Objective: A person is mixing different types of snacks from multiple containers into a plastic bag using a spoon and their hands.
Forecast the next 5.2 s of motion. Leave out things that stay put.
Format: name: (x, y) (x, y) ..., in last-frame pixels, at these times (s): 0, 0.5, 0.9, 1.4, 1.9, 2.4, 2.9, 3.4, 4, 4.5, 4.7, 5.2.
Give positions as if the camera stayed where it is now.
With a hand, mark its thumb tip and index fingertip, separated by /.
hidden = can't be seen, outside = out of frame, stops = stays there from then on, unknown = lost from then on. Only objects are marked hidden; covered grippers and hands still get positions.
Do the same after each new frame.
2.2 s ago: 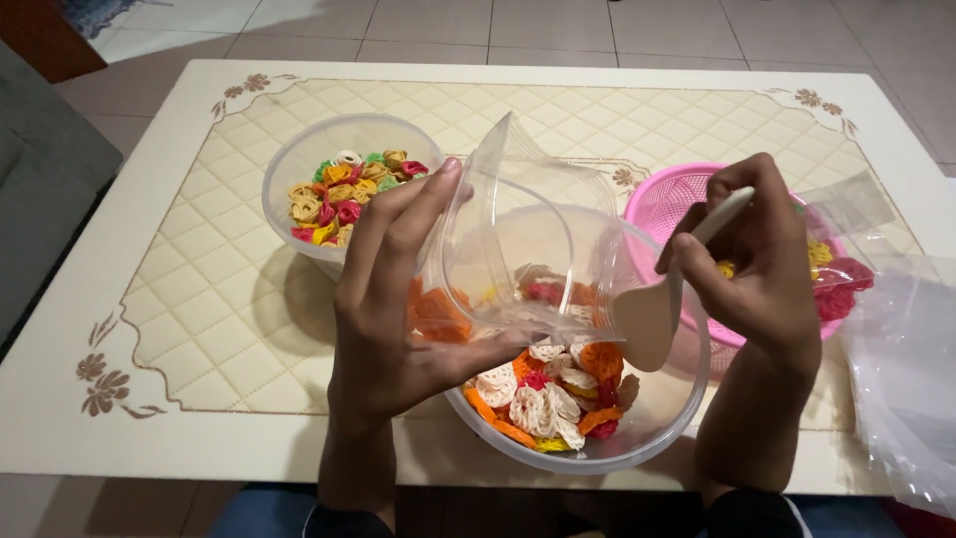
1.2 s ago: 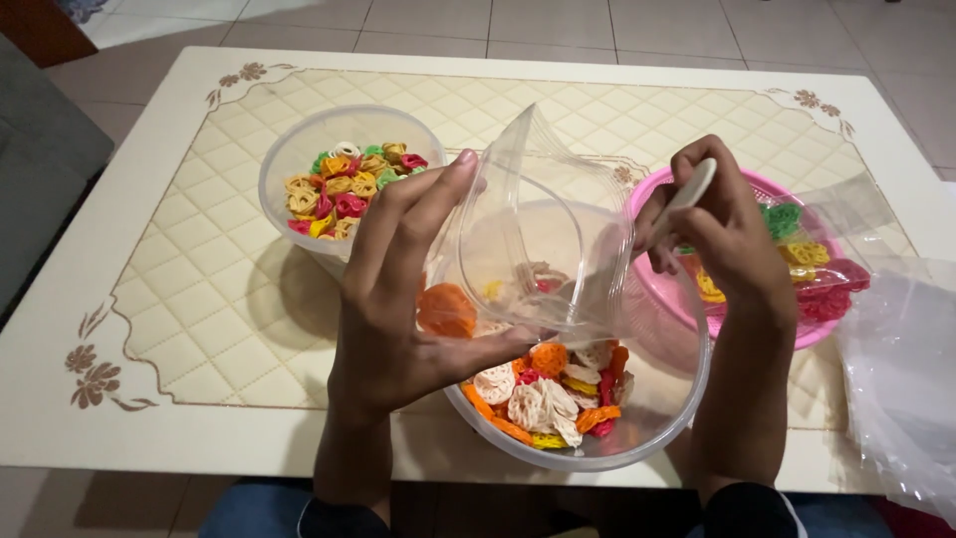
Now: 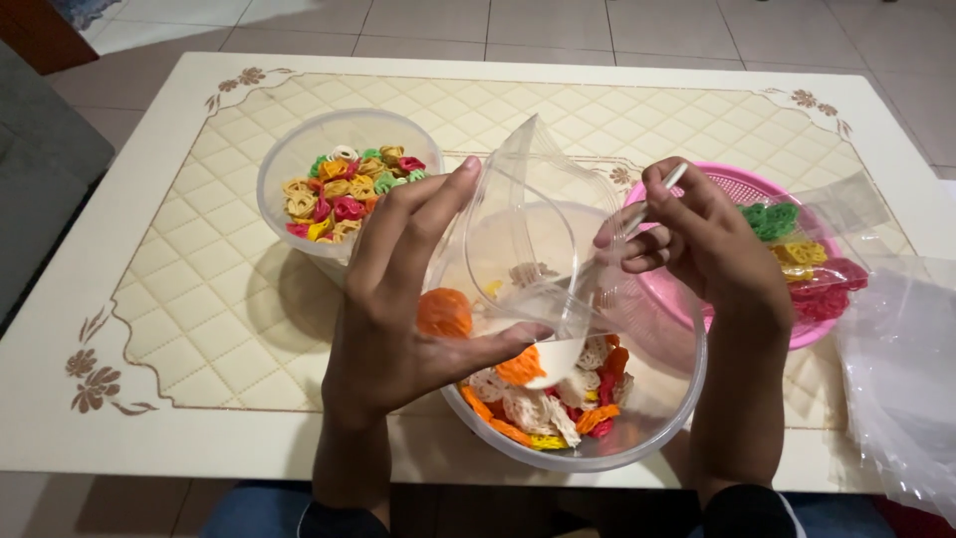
clear plastic bag: (515, 247) (423, 221) (462, 217) (456, 190) (446, 191) (478, 212) (484, 223) (456, 221) (471, 223) (460, 171) (473, 171) (483, 176)
white plastic spoon: (586, 291) (655, 191) (641, 168) (713, 199) (610, 258) (607, 258) (619, 244) (665, 190) (679, 175) (666, 277) (598, 277) (622, 260)
round orange cracker: (518, 365) (554, 227) (546, 201) (441, 227) (456, 255) (463, 275) (464, 287) hidden hidden hidden hidden hidden
round orange cracker: hidden hidden hidden hidden (579, 286) (584, 296) (554, 315) (566, 240) (535, 233) (450, 231) (457, 231) (464, 240)
left hand: (547, 325)/(467, 175) (471, 288)/(406, 163) (501, 281)/(452, 159) (508, 269)/(399, 120) (500, 306)/(394, 129) (517, 343)/(436, 143) (522, 344)/(438, 156) (494, 293)/(441, 164) (515, 292)/(458, 159) (523, 250)/(391, 105) (529, 256)/(408, 110) (532, 266)/(429, 121)
right hand: (649, 195)/(640, 199) (783, 129)/(776, 142) (814, 143)/(796, 150) (852, 216)/(869, 184) (608, 266)/(617, 235) (606, 243)/(618, 228) (667, 165)/(664, 171) (791, 113)/(767, 134) (868, 191)/(844, 185) (706, 275)/(707, 262) (587, 295)/(594, 270) (598, 288)/(606, 264)

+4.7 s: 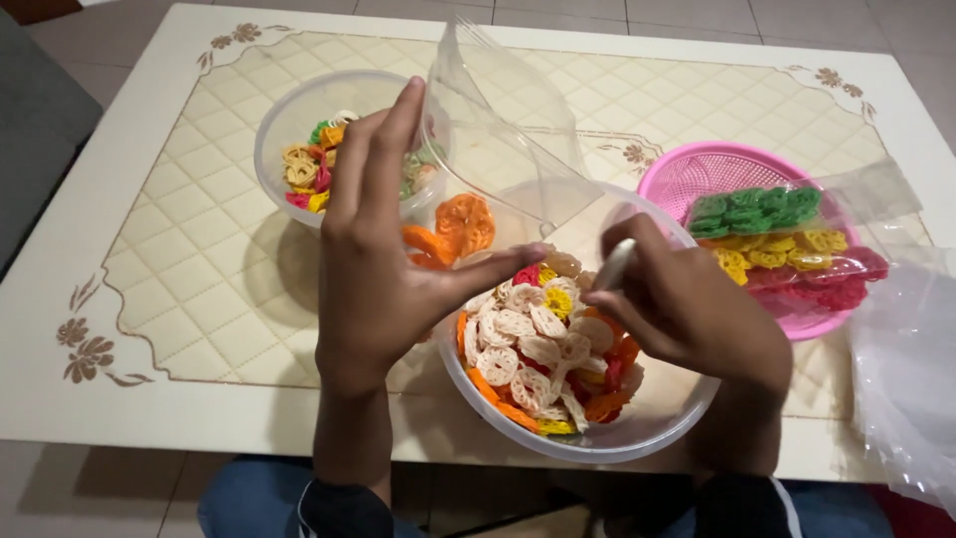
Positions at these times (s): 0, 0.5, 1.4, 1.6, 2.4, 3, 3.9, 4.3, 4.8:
clear plastic bag: (485, 157) (497, 162) (518, 190) (514, 192) (516, 194) (523, 196) (522, 202) (517, 203) (527, 209)
white plastic spoon: (612, 272) (639, 255) (629, 336) (635, 327) (634, 310) (629, 339) (637, 236) (681, 211) (626, 259)
round orange cracker: (465, 223) (472, 232) (478, 254) (477, 257) (474, 257) (479, 261) (476, 265) stops
round orange cracker: hidden hidden hidden hidden hidden hidden (582, 294) (558, 336) (577, 345)
left hand: (543, 253)/(414, 84) (546, 263)/(437, 97) (563, 292)/(474, 116) (559, 294)/(472, 116) (556, 295)/(474, 118) (558, 297)/(481, 120) (553, 305)/(479, 127) (551, 309)/(477, 125) (553, 312)/(486, 133)
right hand: (600, 291)/(608, 264) (612, 285)/(621, 259) (611, 389)/(607, 364) (634, 362)/(619, 330) (647, 372)/(636, 326) (633, 362)/(622, 340) (680, 191)/(694, 184) (758, 177)/(789, 162) (657, 220)/(676, 201)

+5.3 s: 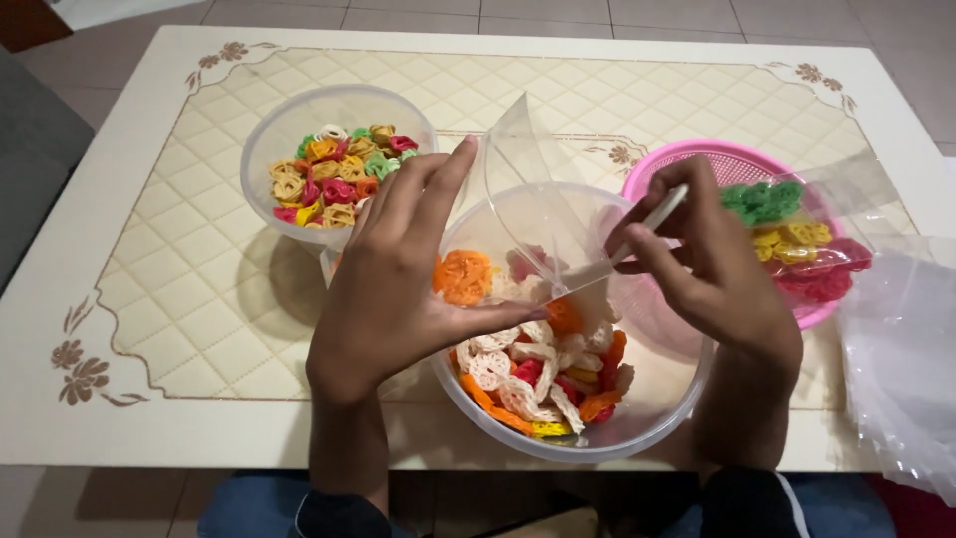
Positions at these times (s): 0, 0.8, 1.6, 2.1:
white plastic spoon: (612, 262) (611, 256) (588, 289) (567, 305)
round orange cracker: (563, 315) (499, 380) (499, 380) (490, 382)
right hand: (637, 224)/(652, 201) (681, 179)/(695, 170) (645, 250)/(674, 226) (617, 258)/(642, 234)

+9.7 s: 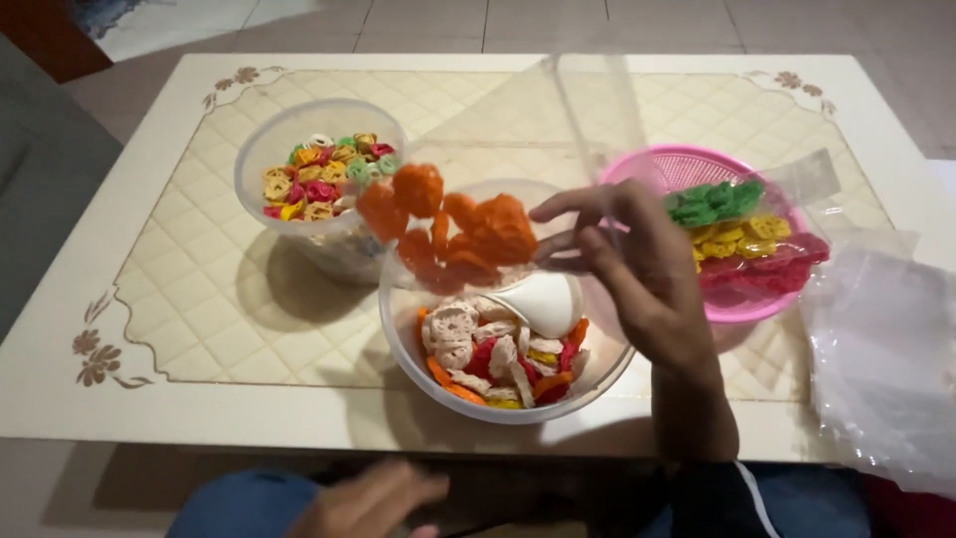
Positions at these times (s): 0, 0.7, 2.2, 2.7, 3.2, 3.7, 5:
clear plastic bag: (515, 179) (443, 217) (395, 229) (402, 231) (405, 233) stops
white plastic spoon: (515, 300) hidden (528, 295) (578, 259) (551, 281) (543, 288) (553, 281)
round orange cracker: hidden hidden hidden (460, 311) (460, 311) hidden (486, 360)
left hand: outside/(412, 520) (489, 225)/(343, 129) (426, 276)/(375, 171) (428, 279)/(381, 175) (429, 285)/(381, 177) (432, 288)/(382, 179) (436, 293)/(386, 182)
right hand: (588, 233)/(574, 220) (507, 290)/(474, 245) (530, 298)/(516, 296) (582, 274)/(569, 266) (567, 287)/(546, 286) (559, 295)/(538, 280) (571, 255)/(562, 227)

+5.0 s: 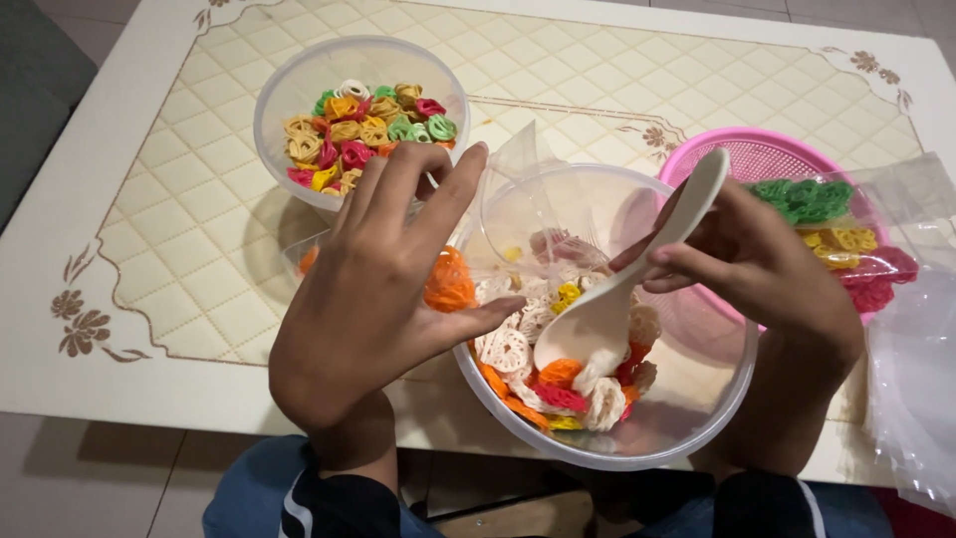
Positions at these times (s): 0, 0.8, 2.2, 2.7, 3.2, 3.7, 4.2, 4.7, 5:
white plastic spoon: (630, 279) (631, 286) (617, 289) (605, 307) (618, 305) (735, 178) (756, 197) (601, 279) (644, 263)
round orange cracker: (560, 372) (563, 365) hidden (508, 349) (511, 352) (634, 140) (481, 251) stops
right hand: (663, 254)/(654, 218) (668, 291)/(710, 213) (651, 266)/(702, 217) (642, 307)/(639, 295) (678, 296)/(664, 281) (841, 211)/(831, 200) (817, 291)/(852, 224) (655, 308)/(624, 276) (711, 288)/(685, 264)

